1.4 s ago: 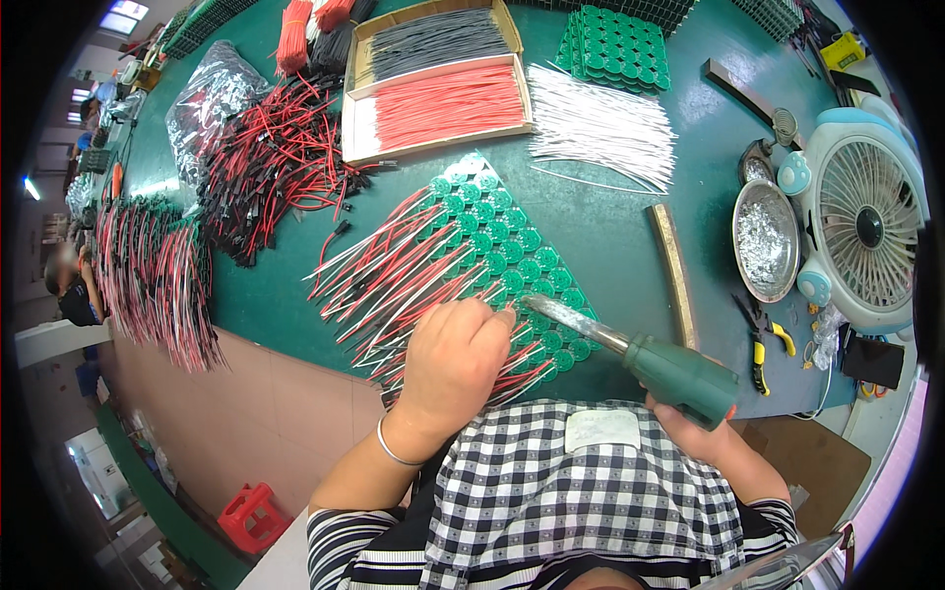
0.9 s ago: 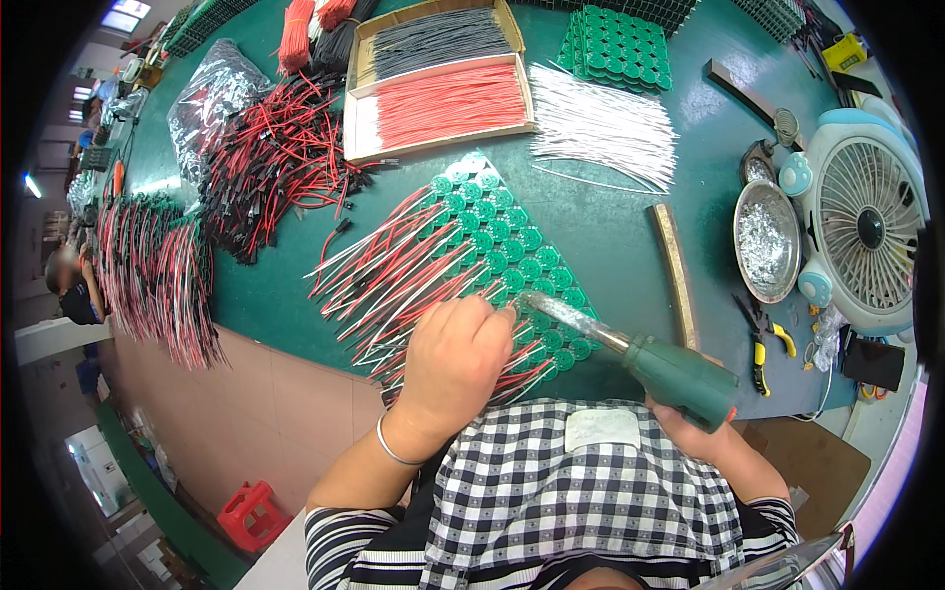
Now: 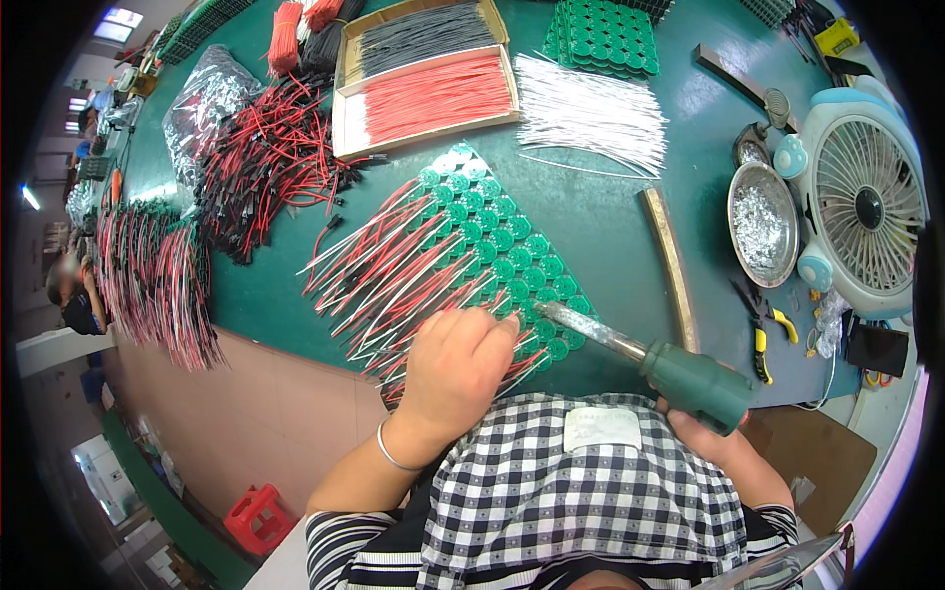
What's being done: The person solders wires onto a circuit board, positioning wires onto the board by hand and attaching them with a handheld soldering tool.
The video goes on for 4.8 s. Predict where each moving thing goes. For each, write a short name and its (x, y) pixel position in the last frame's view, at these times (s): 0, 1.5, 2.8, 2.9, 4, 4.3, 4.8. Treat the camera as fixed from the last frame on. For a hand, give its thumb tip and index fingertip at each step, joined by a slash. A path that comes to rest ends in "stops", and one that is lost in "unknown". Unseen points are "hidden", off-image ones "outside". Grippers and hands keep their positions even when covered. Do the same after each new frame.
green-handled soldering iron: (676, 378) (685, 388) (668, 392) (682, 386) (698, 387) (685, 401) (674, 400)
left hand: (501, 337)/(512, 325) (505, 348)/(522, 335) (509, 348)/(520, 341) (508, 347)/(519, 339) (503, 375)/(518, 368) (517, 366)/(528, 359) (519, 365)/(528, 360)
right hand: (663, 416)/(658, 395) (669, 414)/(664, 400) (658, 420)/(655, 403) (657, 422)/(654, 406) (679, 420)/(675, 403) (677, 428)/(671, 411) (664, 433)/(663, 411)

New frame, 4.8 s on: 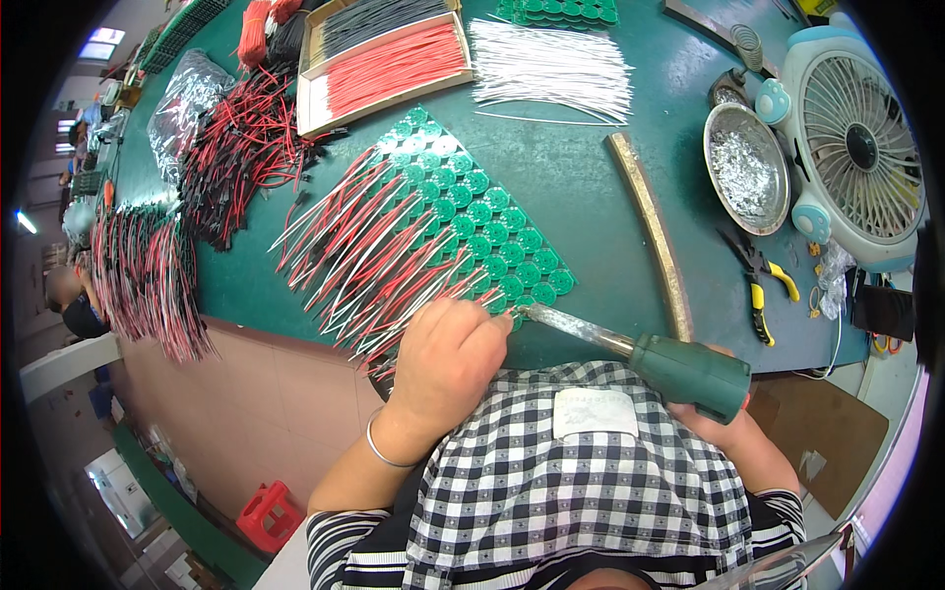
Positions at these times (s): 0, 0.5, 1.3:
green-handled soldering iron: (669, 367) (709, 341) (741, 252)
left hand: (496, 333)/(503, 327) (496, 333)/(504, 326) outside
right hand: (661, 404)/(658, 380) (680, 388)/(671, 363) (737, 296)/(724, 255)

